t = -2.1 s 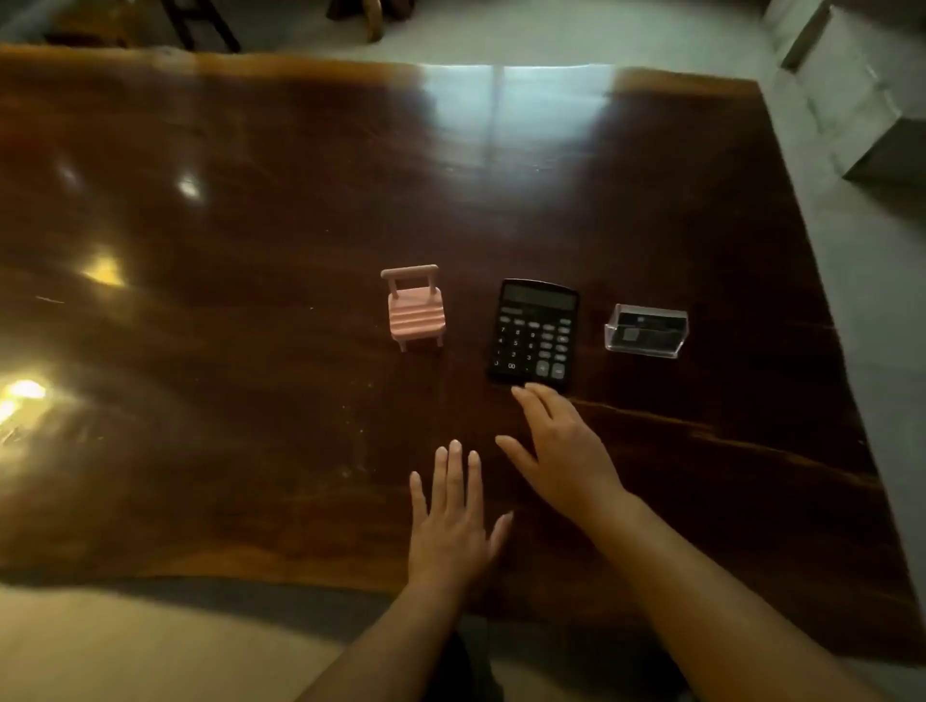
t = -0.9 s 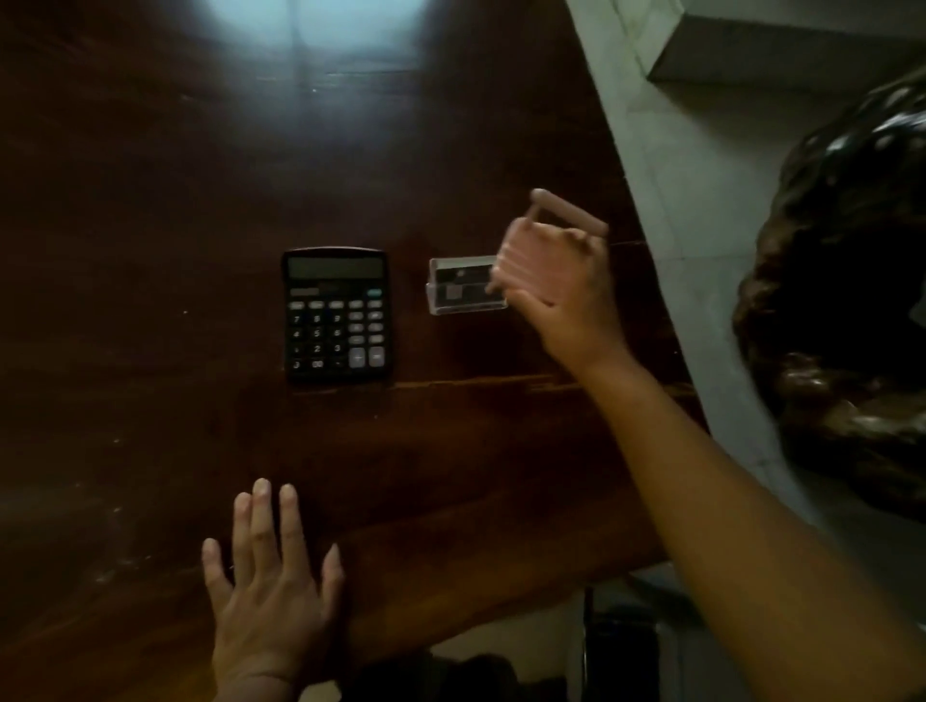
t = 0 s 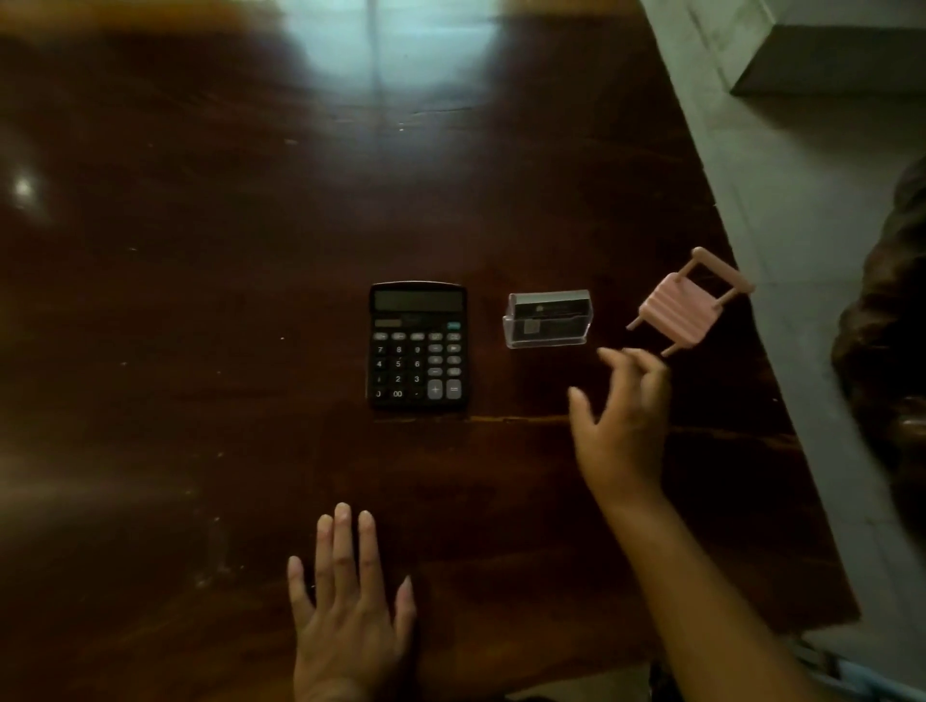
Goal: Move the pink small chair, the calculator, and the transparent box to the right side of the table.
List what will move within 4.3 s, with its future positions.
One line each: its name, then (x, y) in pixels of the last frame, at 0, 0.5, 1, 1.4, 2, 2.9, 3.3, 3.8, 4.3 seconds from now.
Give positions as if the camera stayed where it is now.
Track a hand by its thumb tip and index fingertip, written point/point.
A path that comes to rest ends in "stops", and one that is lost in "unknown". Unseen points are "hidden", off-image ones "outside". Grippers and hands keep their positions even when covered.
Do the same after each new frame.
black calculator: (418, 344) (420, 342) (508, 394) (748, 439) (727, 415) (737, 418) stops
transparent box: (548, 318) (548, 318) (548, 318) (548, 318) (548, 318) (542, 320) (580, 444) (777, 540) (779, 549)
right hand: (576, 392)/(606, 347) (431, 289)/(437, 283) (558, 349)/(549, 347) (819, 437)/(811, 433) (796, 414)/(791, 412) (514, 338)/(514, 291) (553, 450)/(565, 383) (742, 539)/(785, 484) (730, 544)/(818, 496)

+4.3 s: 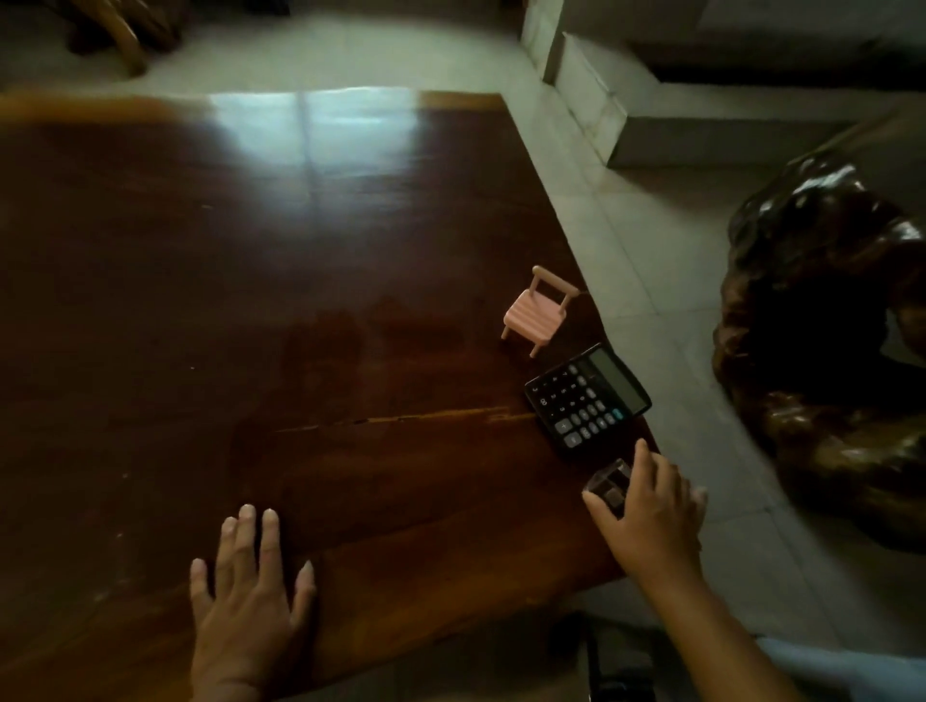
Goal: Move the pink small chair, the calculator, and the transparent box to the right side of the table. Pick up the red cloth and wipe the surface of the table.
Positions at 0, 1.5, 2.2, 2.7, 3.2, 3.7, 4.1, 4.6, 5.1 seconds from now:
red cloth: hidden outside outside outside outside outside outside outside (18, 469)
left hand: (312, 563)/(275, 517) outside outside outside outside outside outside outside outside
right hand: (587, 496)/(644, 445) outside outside outside outside outside outside outside (34, 489)/outside

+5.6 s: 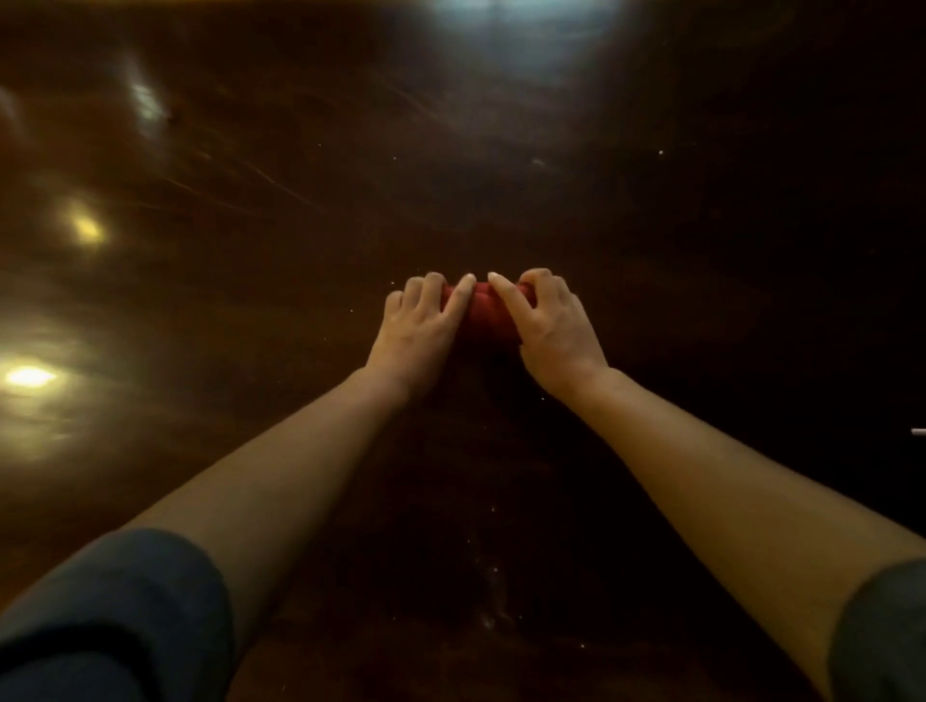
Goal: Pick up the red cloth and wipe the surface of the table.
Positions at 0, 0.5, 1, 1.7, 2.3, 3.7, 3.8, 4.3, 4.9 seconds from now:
red cloth: (485, 311) (472, 384) (453, 643) outside (565, 326) outside outside (733, 379) (771, 448)
left hand: (446, 348)/(466, 276) (441, 427)/(466, 358) (430, 680)/(454, 607) outside/(454, 666) (524, 362)/(543, 294) outside outside/(633, 663) (671, 401)/(691, 339) (708, 474)/(735, 413)
right hand: (527, 337)/(503, 277) (516, 401)/(488, 354) (501, 647)/(474, 598) outside/(470, 653) (599, 328)/(572, 290) outside outside/(650, 656) (760, 386)/(731, 343) (790, 455)/(770, 415)

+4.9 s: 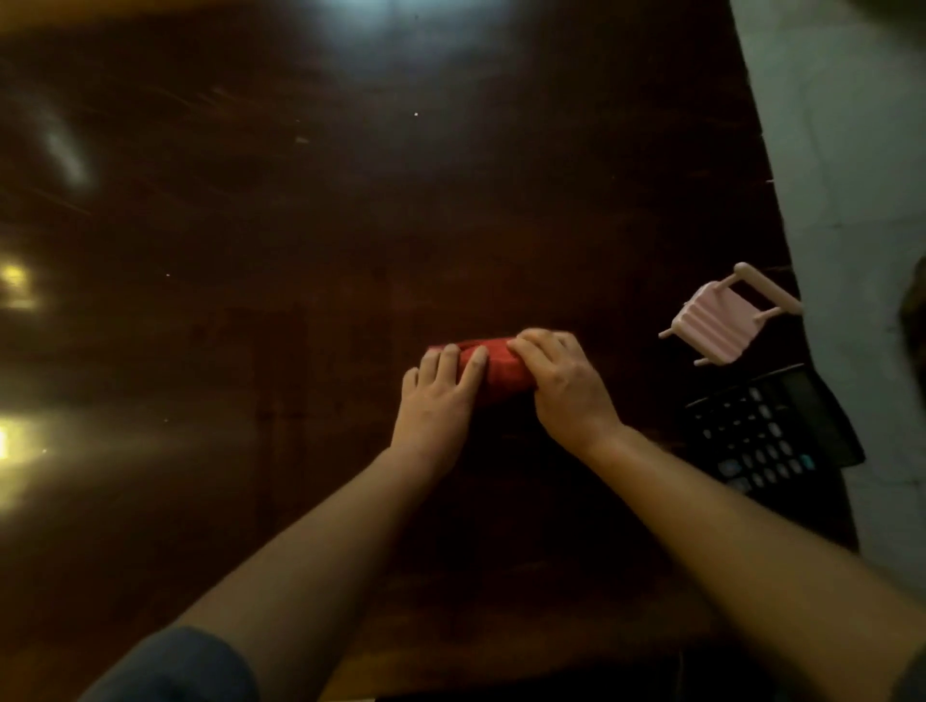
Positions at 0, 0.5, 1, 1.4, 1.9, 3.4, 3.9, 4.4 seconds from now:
red cloth: (495, 368) (518, 636) (578, 609) (578, 414) (570, 272) (276, 630) (199, 653) (183, 665)
left hand: (471, 406)/(478, 344) (488, 695)/(502, 627) (552, 666)/(568, 597) (562, 447)/(571, 392) (561, 298)/(566, 249) (225, 699)/(221, 648) outside/(145, 656) outside/(265, 628)
right hand: (537, 375)/(515, 341) (548, 680)/(521, 628) (613, 653)/(595, 608) (623, 424)/(608, 394) (613, 291)/(606, 251) (284, 689)/(257, 619) outside/(173, 646) (424, 691)/(416, 629)

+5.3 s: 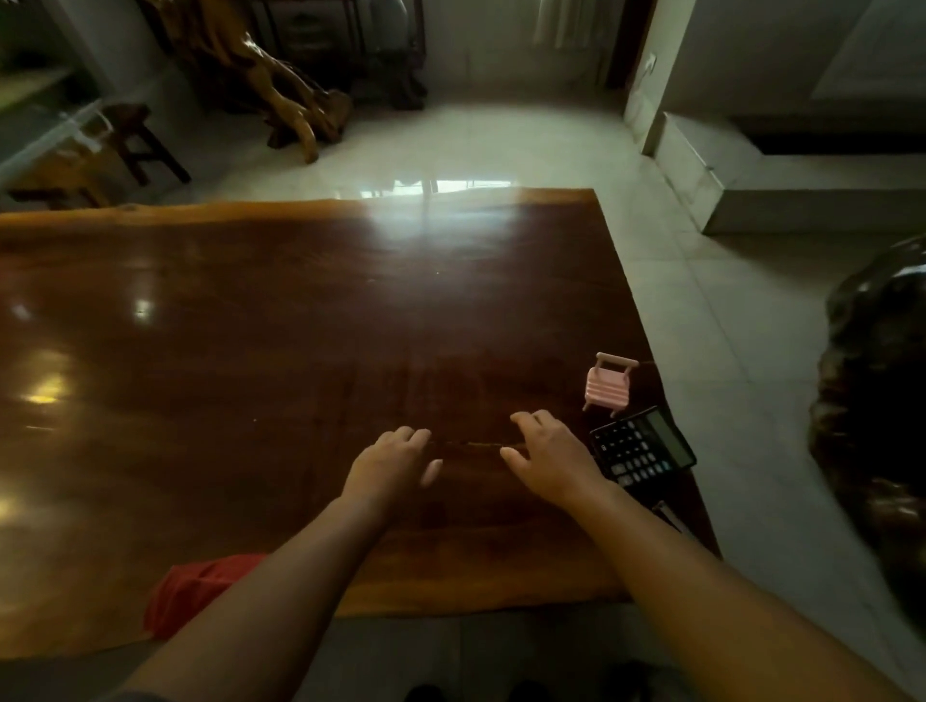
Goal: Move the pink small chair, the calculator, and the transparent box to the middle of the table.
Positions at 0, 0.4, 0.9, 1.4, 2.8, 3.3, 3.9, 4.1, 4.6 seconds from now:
small pink chair: (608, 384) (608, 384) (613, 388) (466, 363) (367, 377) stops
black calculator: (641, 449) (641, 449) (641, 449) (641, 449) (641, 451) (562, 423) (461, 386) stops
left hand: (441, 456)/(429, 429) (438, 489)/(427, 455) (446, 505)/(430, 469) (448, 514)/(429, 474) (444, 506)/(427, 468) (443, 509)/(427, 471) (446, 513)/(429, 472) (446, 513)/(429, 472) (444, 504)/(428, 466)
right hand: (501, 445)/(513, 409) (567, 432)/(576, 407) (589, 402)/(610, 364) (445, 383)/(457, 343) (642, 435)/(673, 418) (557, 381)/(561, 374) (445, 354)/(446, 342) (457, 352)/(466, 334) (594, 486)/(613, 458)

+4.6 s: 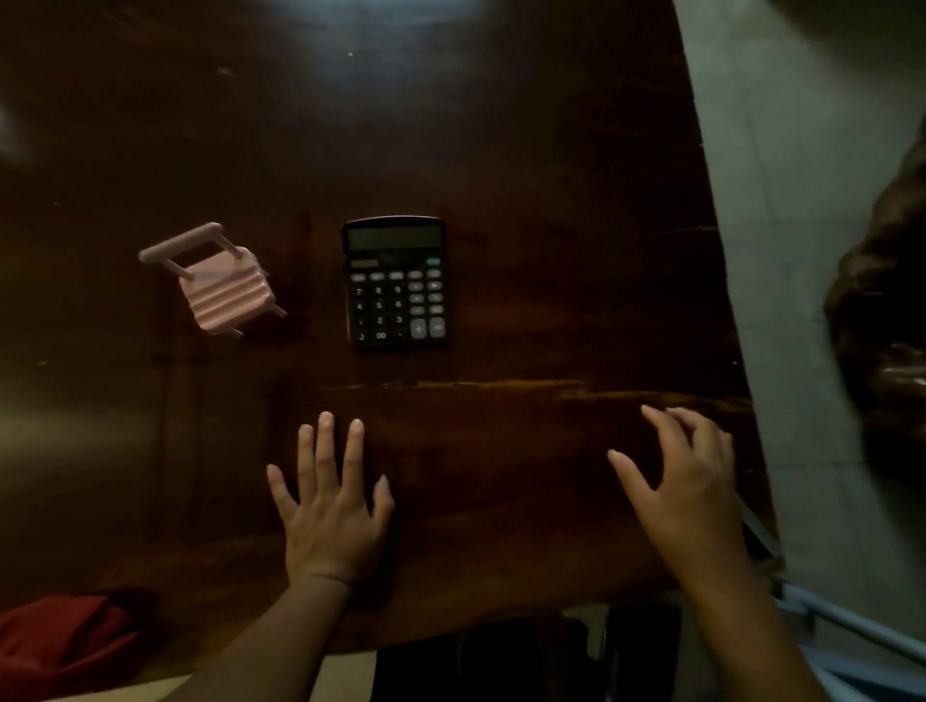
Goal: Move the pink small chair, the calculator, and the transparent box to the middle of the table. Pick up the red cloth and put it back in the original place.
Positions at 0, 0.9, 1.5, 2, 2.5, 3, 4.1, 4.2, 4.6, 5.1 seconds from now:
transparent box: (752, 533) (573, 320) (527, 268) (539, 270) (539, 270) (539, 270) (539, 270) (539, 270) (539, 270) hidden
red cloth: (61, 646) (61, 646) (61, 646) (61, 646) (61, 646) (96, 616) (395, 605) (478, 623) outside outside
left hand: (383, 482)/(355, 424) (382, 483)/(353, 425) (385, 484)/(355, 424) (378, 474)/(357, 418) (225, 656)/(223, 588) outside outside/(341, 645) outside/(452, 664) outside outside
right hand: (615, 457)/(648, 410) (564, 326)/(573, 251) (525, 278)/(516, 213) (432, 473)/(436, 420) (400, 620)/(417, 540) (66, 701)/(73, 622) outside/(388, 639) outside/(506, 674) outside outside

